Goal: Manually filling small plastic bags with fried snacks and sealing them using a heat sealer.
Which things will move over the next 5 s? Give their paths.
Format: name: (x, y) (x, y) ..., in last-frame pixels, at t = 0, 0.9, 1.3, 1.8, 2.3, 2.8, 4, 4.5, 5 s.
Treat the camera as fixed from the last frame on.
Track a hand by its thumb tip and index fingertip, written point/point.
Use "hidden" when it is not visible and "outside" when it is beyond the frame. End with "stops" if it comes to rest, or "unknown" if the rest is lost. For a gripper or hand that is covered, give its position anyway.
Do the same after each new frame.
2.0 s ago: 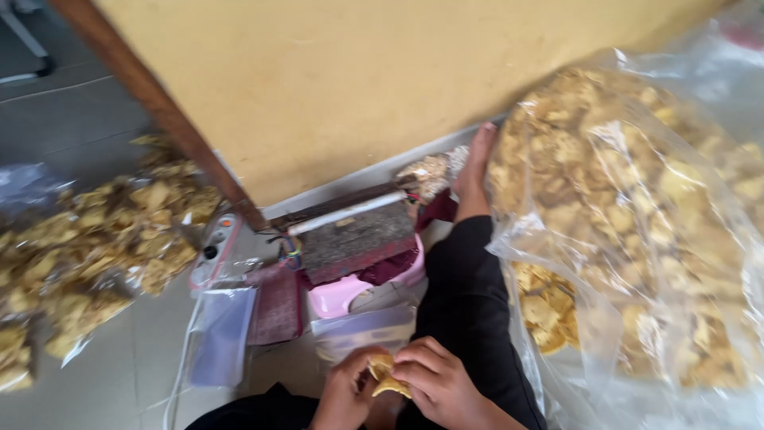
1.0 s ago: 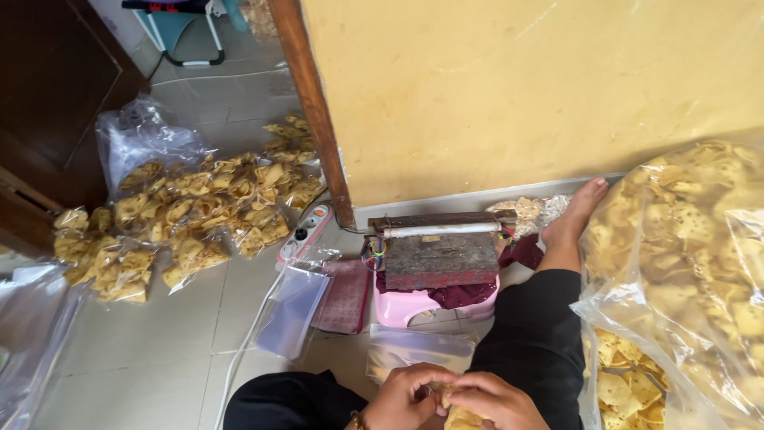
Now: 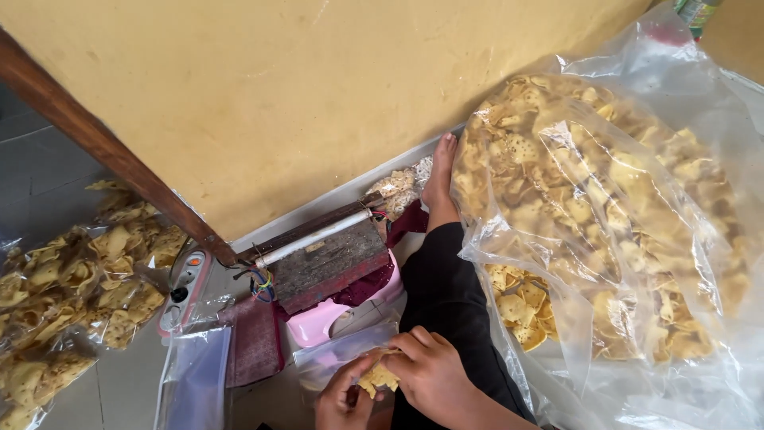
small clear plastic bag: (364, 392) (367, 356) (395, 379) (417, 398) (420, 366) (414, 412) (425, 405) outside (398, 421)
handful of yellow fried chips: (378, 379) (372, 352) (395, 382) (418, 404) (420, 370) (412, 415) (425, 405) outside outside
left hand: (367, 396)/(372, 362) (366, 364)/(373, 325) (395, 415)/(396, 396) outside/(408, 400) (399, 399)/(395, 391) outside/(414, 401) (424, 422)/(426, 387) outside/(422, 395) outside/(390, 401)
right hand: (394, 370)/(386, 361) (381, 361)/(382, 355) (407, 359)/(399, 350) (426, 374)/(419, 375) (441, 345)/(437, 325) (419, 363)/(414, 360) (455, 369)/(418, 359) (425, 413)/(420, 414) (526, 304)/(533, 284)

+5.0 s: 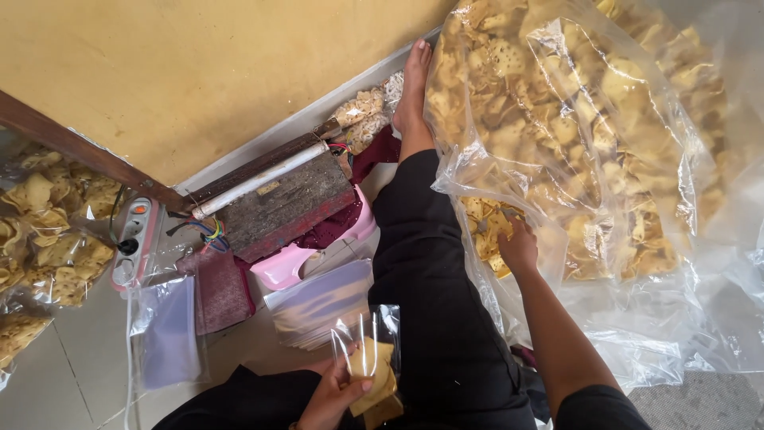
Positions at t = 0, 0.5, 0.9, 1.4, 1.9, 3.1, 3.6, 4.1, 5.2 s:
small clear plastic bag: (370, 364) (331, 327) (329, 331) (312, 326) (297, 336) (306, 315) (299, 317) (296, 330) (306, 322)
handful of yellow fried chips: (374, 377) (342, 340) (337, 345) (318, 332) (305, 338) (315, 333) (310, 331) (305, 341) (316, 334)
small bunch of yellow fried chips: hidden hidden hidden hidden hidden hidden hidden (528, 229) (516, 257)
left hand: (370, 383)/(362, 345) (332, 350)/(318, 316) (332, 354)/(324, 305) (300, 333)/(300, 299) (300, 346)/(272, 312) (316, 345)/(289, 301) (310, 344)/(284, 301) (308, 351)/(280, 306) (312, 344)/(288, 302)
right hand: (502, 238)/(510, 216) (504, 272)/(499, 239) (532, 248)/(531, 240) (498, 223)/(501, 204) (501, 209)/(497, 203) (499, 224)/(500, 201) (499, 250)/(506, 237) (538, 237)/(534, 225) (517, 266)/(518, 240)

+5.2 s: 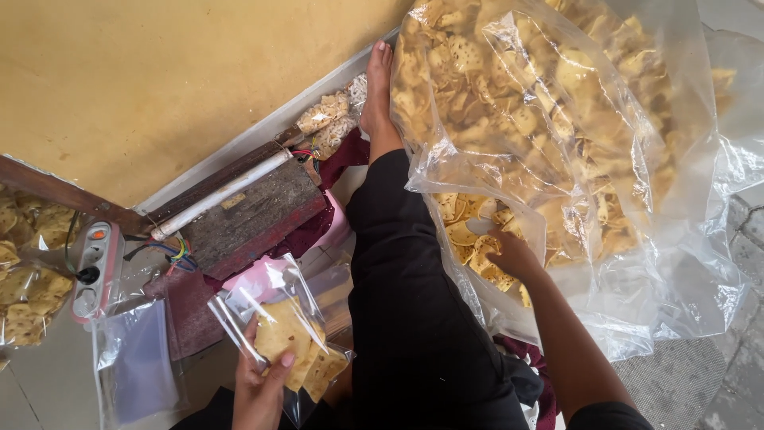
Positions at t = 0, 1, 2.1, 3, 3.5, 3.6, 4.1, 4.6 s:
small clear plastic bag: (284, 334) (344, 330) (341, 357) (335, 348) (311, 346) (317, 339) (310, 336) (269, 271)
handful of yellow fried chips: (295, 346) (341, 341) (337, 385) (337, 373) hidden hidden hidden hidden
small bunch of yellow fried chips: (489, 248) (339, 295) (344, 336) (329, 334) hidden hidden hidden hidden
left hand: (291, 357)/(264, 317) (350, 362)/(334, 302) (347, 367)/(346, 314) (324, 348)/(323, 307) (280, 353)/(276, 343) (279, 353)/(276, 348) (273, 355)/(269, 328) (214, 265)/(220, 269)
right hand: (491, 257)/(490, 232) (348, 296)/(342, 284) (366, 336)/(357, 326) (374, 296)/(360, 269) (358, 327)/(348, 324) (357, 328)/(352, 324) (353, 320)/(352, 313) (280, 208)/(276, 204)

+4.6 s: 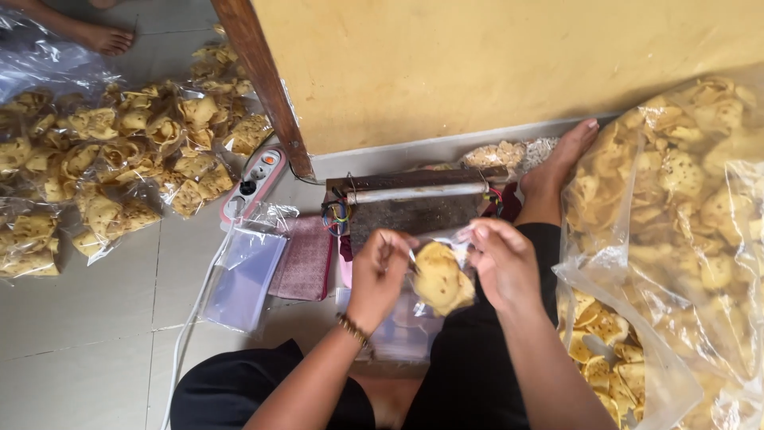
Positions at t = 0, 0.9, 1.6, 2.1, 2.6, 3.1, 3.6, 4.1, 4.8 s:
small clear plastic bag: (442, 275) (424, 252) (416, 319) (431, 401) (397, 419) hidden hidden hidden hidden
small clear plastic bag: hidden hidden hidden hidden hidden hidden (397, 312) (464, 356) (472, 357)
handful of large curled fried chips: hidden hidden hidden hidden hidden hidden hidden (606, 315) (636, 353)
left hand: (405, 245)/(408, 251) (391, 206)/(390, 206) (405, 299)/(405, 290) outside/(387, 339) (377, 415)/(386, 381) (196, 258)/(198, 237) (375, 323)/(363, 297) (443, 386)/(451, 385) (446, 350)/(452, 330)
right hand: (478, 227)/(473, 222) (456, 198)/(457, 202) (432, 287)/(427, 284) (461, 398)/(459, 344) (546, 183)/(540, 168) (573, 331)/(572, 318) (573, 293)/(605, 285) (605, 322)/(615, 324) (664, 372)/(656, 343)

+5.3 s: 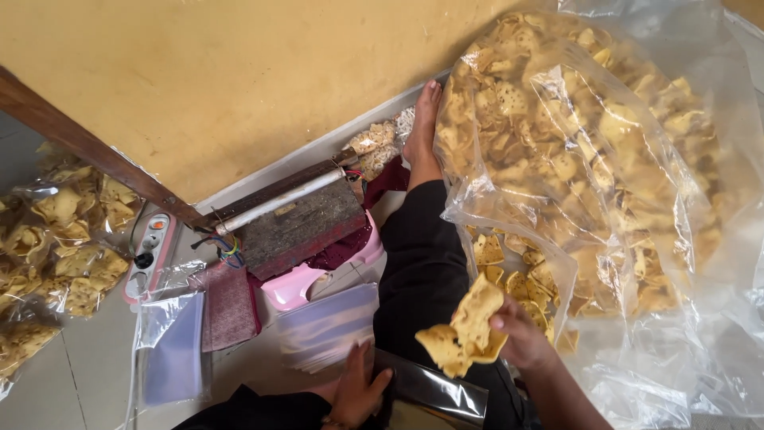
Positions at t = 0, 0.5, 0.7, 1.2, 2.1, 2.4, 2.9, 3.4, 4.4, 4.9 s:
small clear plastic bag: (427, 387) (349, 393) (347, 347) (343, 400) (346, 362) (346, 345) (359, 351) (340, 347) (367, 325) (385, 330)
handful of large curled fried chips: (466, 331) (411, 360) (396, 361) (384, 377) (379, 327) (362, 330) (369, 331) (346, 314) (369, 333) (386, 339)
left hand: (389, 375)/(370, 346) (319, 363)/(325, 354) (313, 371)/(313, 364) (333, 384)/(334, 374) (346, 360)/(344, 330) (346, 351)/(339, 312) (361, 359)/(351, 290) (341, 307)/(348, 301) (353, 325)/(362, 304) (367, 331)/(375, 307)
right hand: (492, 325)/(472, 304) (439, 348)/(413, 327) (427, 349)/(400, 326) (413, 362)/(386, 337) (391, 348)/(380, 308) (387, 340)/(381, 327) (396, 332)/(380, 321) (373, 314)/(350, 275) (508, 288)/(507, 278) (489, 274)/(482, 248)

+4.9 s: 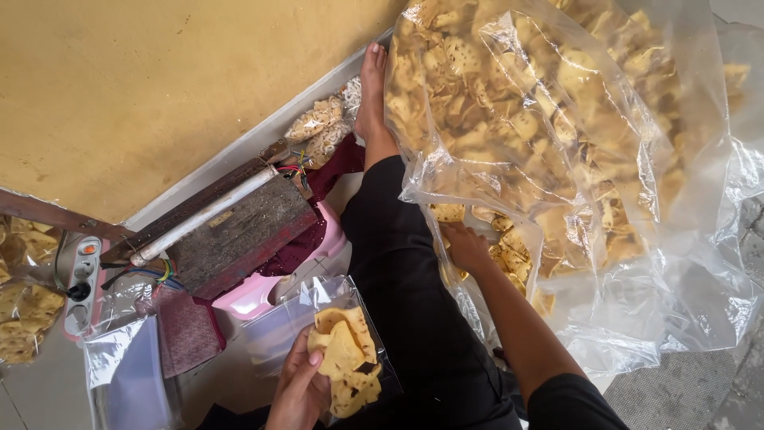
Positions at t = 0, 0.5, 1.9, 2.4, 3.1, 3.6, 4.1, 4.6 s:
small clear plastic bag: (341, 349) (331, 355) (320, 345) (336, 335) (328, 363) (340, 368) (341, 392) (341, 386)
handful of large curled fried chips: (344, 358) (330, 363) (322, 353) (331, 344) (321, 359) (325, 378) (339, 406) (337, 403)
small yellow fried chip pieces: hidden hidden (464, 232) (466, 219) (333, 357) (336, 368) (332, 375) (364, 356)
left hand: (321, 356)/(328, 323) (307, 360)/(315, 330) (300, 354)/(306, 318) (321, 345)/(317, 304) (341, 370)/(316, 327) (347, 376)/(329, 328) (358, 397)/(343, 333) (350, 397)/(338, 336)
right hand: (452, 252)/(442, 226) (474, 254)/(464, 238) (458, 230)/(455, 222) (474, 247)/(465, 229) (389, 369)/(356, 372) (395, 375)/(357, 382) (361, 388)/(353, 364) (381, 352)/(346, 355)

